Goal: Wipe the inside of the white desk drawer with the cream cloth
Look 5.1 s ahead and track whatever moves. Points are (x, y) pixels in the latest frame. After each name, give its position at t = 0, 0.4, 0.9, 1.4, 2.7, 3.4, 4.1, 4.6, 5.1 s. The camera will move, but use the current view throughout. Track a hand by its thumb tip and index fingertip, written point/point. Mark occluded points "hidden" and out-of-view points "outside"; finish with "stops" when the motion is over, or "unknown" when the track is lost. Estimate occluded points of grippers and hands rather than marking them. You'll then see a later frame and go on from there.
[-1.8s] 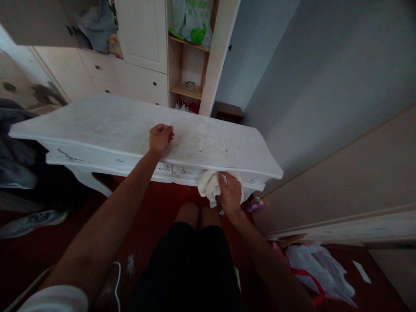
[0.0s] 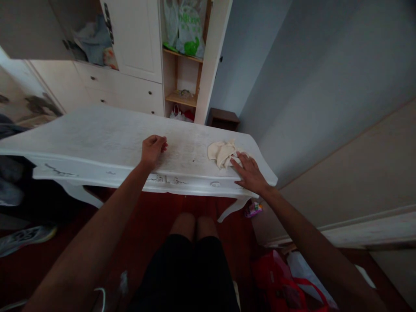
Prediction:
right hand: (236, 181)/(232, 158) (235, 181)/(232, 160) (233, 181)/(231, 159) (234, 180)/(231, 159) (232, 183)/(231, 159) (251, 173)/(250, 166) (250, 180)/(247, 181) (221, 184)/(214, 189) (216, 182)/(213, 186)

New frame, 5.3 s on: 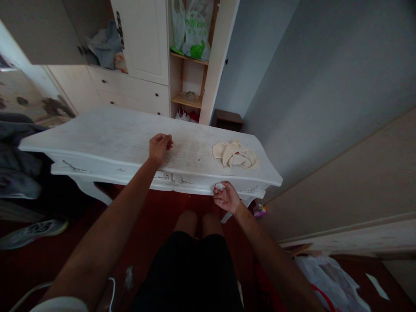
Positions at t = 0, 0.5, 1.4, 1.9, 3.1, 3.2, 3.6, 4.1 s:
cream cloth: (234, 154) (234, 154) (234, 154) (234, 154) (234, 154) (234, 154) (243, 159) (198, 187)
white desk drawer: (220, 185) (221, 191) (220, 208) (220, 218) (216, 219) (217, 219) (220, 219) (224, 217)
left hand: (170, 136)/(170, 141) (171, 136)/(169, 140) (172, 138)/(171, 142) (173, 139)/(172, 143) (236, 156)/(227, 141) (243, 159)/(230, 136) (243, 165)/(244, 146) (202, 202)/(193, 181)
right hand: (220, 183)/(218, 186) (223, 200)/(218, 206) (223, 234)/(215, 242) (225, 255)/(218, 260) (226, 259)/(213, 260) stops

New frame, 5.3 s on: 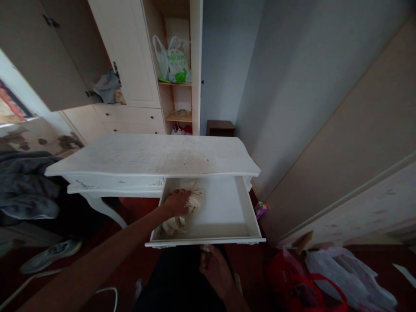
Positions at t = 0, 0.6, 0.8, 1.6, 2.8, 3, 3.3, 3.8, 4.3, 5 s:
cream cloth: (185, 211) (188, 192) (190, 192) (232, 197) (247, 220) (249, 222) (253, 228) (225, 214) (170, 195) (170, 196)
left hand: (185, 210)/(191, 193) (183, 184)/(170, 178) (186, 181)/(180, 177) (237, 190)/(234, 179) (245, 207)/(236, 187) (246, 221)/(248, 201) (248, 231)/(255, 224) (210, 211)/(227, 201) (154, 199)/(171, 188) (157, 200)/(170, 187)

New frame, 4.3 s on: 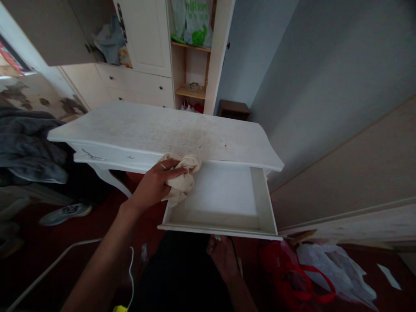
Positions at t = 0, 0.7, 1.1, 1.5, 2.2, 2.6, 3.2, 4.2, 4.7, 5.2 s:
cream cloth: (181, 178) (180, 179) (181, 178) (180, 180) (181, 181) (180, 182) (180, 181) (251, 230) (262, 195) (234, 182)
white desk drawer: (220, 199) (221, 200) (221, 199) (220, 200) (220, 201) (221, 200) (221, 200) (215, 201) (211, 201) (215, 198)
left hand: (168, 182)/(187, 172) (170, 183)/(185, 170) (171, 183)/(186, 170) (172, 183)/(183, 168) (174, 183)/(184, 169) (174, 183)/(185, 169) (176, 184)/(183, 170) (254, 240)/(265, 229) (269, 195)/(280, 192) (229, 177)/(238, 171)

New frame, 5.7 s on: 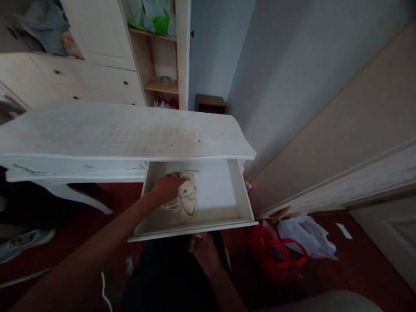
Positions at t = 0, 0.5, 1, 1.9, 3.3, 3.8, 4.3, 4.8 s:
cream cloth: (183, 193) (181, 208) (231, 202) (233, 183) hidden (168, 176) (162, 220) (156, 95)
left hand: (175, 188)/(186, 181) (168, 221)/(187, 202) (229, 208)/(237, 198) (235, 190)/(237, 173) unknown

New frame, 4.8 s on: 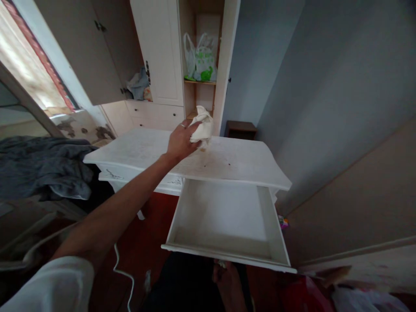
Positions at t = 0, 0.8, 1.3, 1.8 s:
cream cloth: (202, 127) (216, 160) stops
white desk drawer: (228, 223) (224, 217) (224, 214) (225, 194)
left hand: (199, 141)/(200, 125) (188, 161)/(185, 153) (184, 160)/(183, 158) (181, 160)/(183, 158)
right hand: (225, 260)/(218, 259) (227, 260)/(217, 261) (234, 246)/(221, 251) (229, 200)/(222, 205)

